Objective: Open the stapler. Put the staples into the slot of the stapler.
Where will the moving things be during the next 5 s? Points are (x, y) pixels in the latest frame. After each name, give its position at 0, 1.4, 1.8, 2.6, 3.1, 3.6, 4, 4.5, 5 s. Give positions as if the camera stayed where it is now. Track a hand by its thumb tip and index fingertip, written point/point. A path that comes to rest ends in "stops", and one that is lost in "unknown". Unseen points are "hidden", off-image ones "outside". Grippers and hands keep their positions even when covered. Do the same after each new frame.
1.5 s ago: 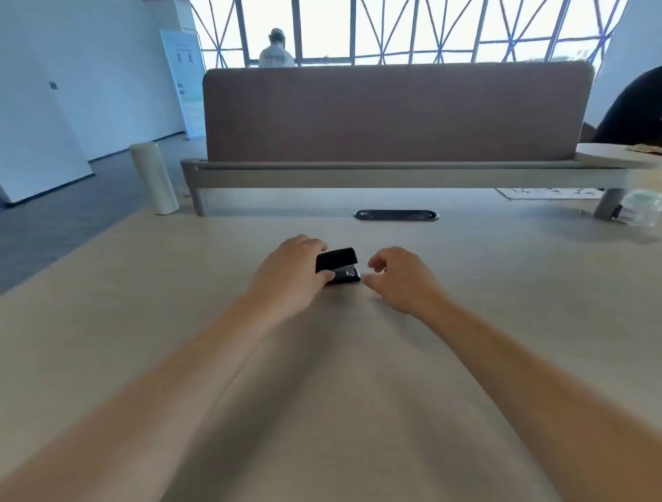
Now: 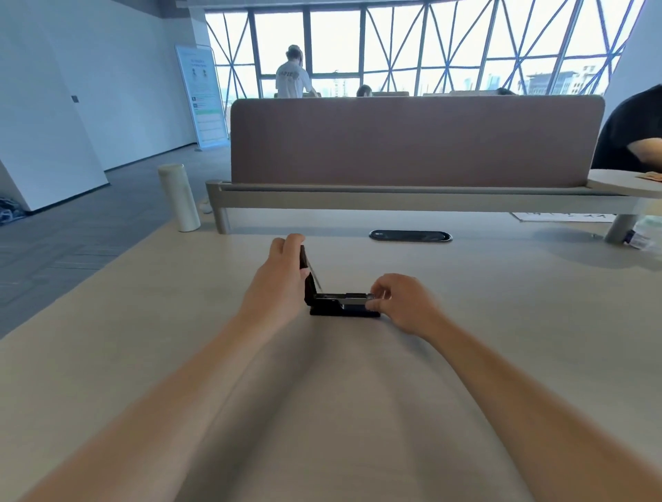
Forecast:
silver strip of staples: hidden (400, 307) (408, 307) (360, 292) (357, 295) stops
left hand: (304, 266)/(301, 242) (364, 299)/(357, 273) (382, 303)/(377, 289) (353, 290)/(352, 279) (349, 289)/(348, 288) (346, 291)/(348, 286) (347, 288)/(349, 289) (338, 287)/(338, 292) (337, 289)/(340, 297)
right hand: (367, 302)/(372, 299) (401, 303)/(402, 289) (412, 310)/(412, 303) (369, 290)/(369, 290) (365, 289)/(364, 289) (366, 288)/(363, 289) (366, 286)/(361, 290) (369, 290)/(366, 298) (365, 291)/(362, 299)

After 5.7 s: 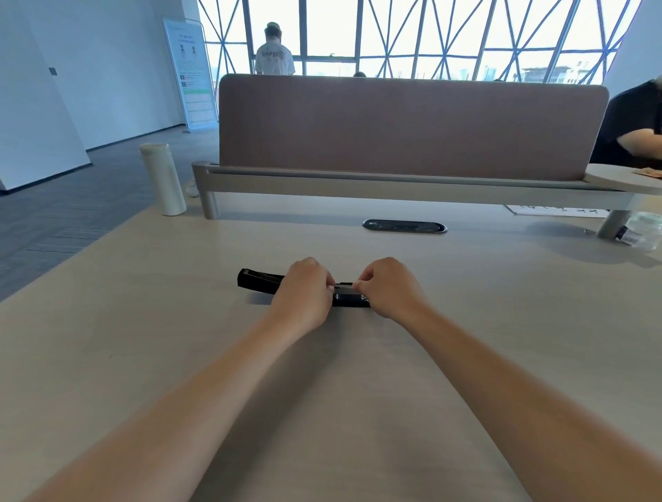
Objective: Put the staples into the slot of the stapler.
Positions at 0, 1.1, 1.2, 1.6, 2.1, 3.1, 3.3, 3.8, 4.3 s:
left hand: (329, 281)/(332, 284) (332, 275)/(330, 281) (332, 275)/(330, 280) (335, 278)/(334, 281) (327, 274)/(322, 279) (320, 282)/(330, 286) (321, 284)/(328, 287) (323, 292)/(328, 284) (321, 292)/(328, 287)
right hand: (359, 282)/(356, 293) (354, 281)/(354, 288) (354, 282)/(353, 290) (351, 282)/(352, 288) (353, 275)/(349, 284) (353, 279)/(341, 288) (353, 279)/(339, 284) (351, 282)/(341, 284) (351, 289)/(346, 294)

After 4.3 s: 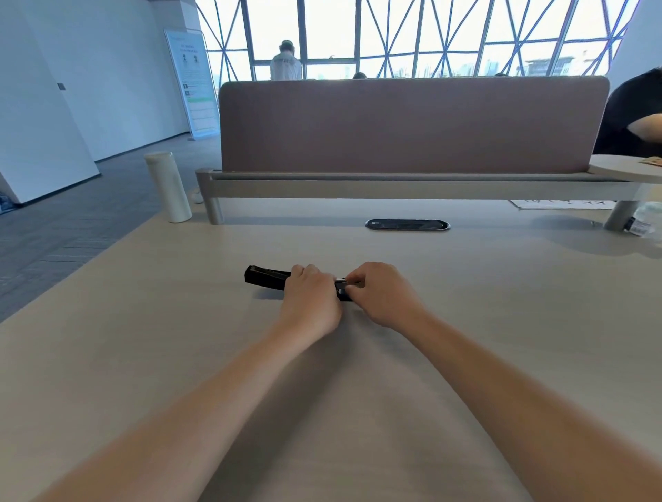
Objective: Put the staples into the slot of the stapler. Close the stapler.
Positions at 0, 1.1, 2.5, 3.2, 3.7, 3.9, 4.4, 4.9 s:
left hand: (325, 292)/(332, 288) (324, 288)/(334, 288) (335, 270)/(335, 270) (336, 273)/(334, 271) (333, 278)/(331, 276) (334, 279)/(337, 278) (281, 273)/(271, 263) (262, 258)/(264, 240)
right hand: (354, 289)/(349, 294) (356, 285)/(345, 279) (353, 272)/(349, 271) (359, 276)/(351, 272) (371, 275)/(358, 272) (371, 276)/(358, 273) (375, 290)/(369, 272) (376, 287)/(368, 284)

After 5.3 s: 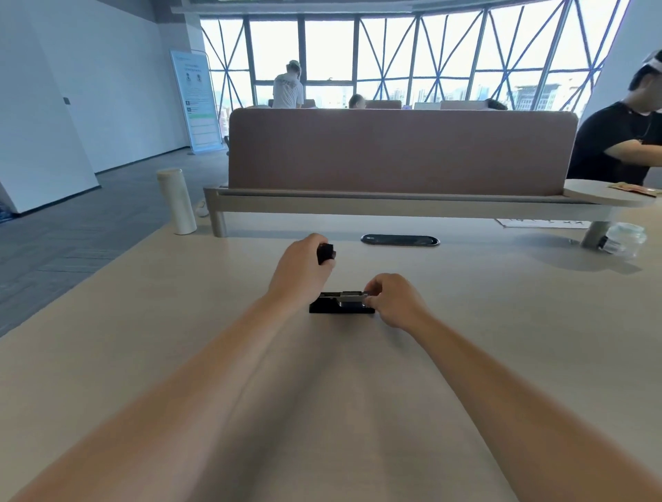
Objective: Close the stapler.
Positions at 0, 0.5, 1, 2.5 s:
black stapler: (333, 294) (352, 296) (355, 296) (270, 247)
left hand: (330, 255)/(327, 241) (360, 295)/(360, 288) (355, 299)/(359, 292) (249, 254)/(253, 253)
right hand: (366, 298)/(365, 298) (370, 301)/(371, 298) (367, 303)/(366, 294) (290, 245)/(288, 238)

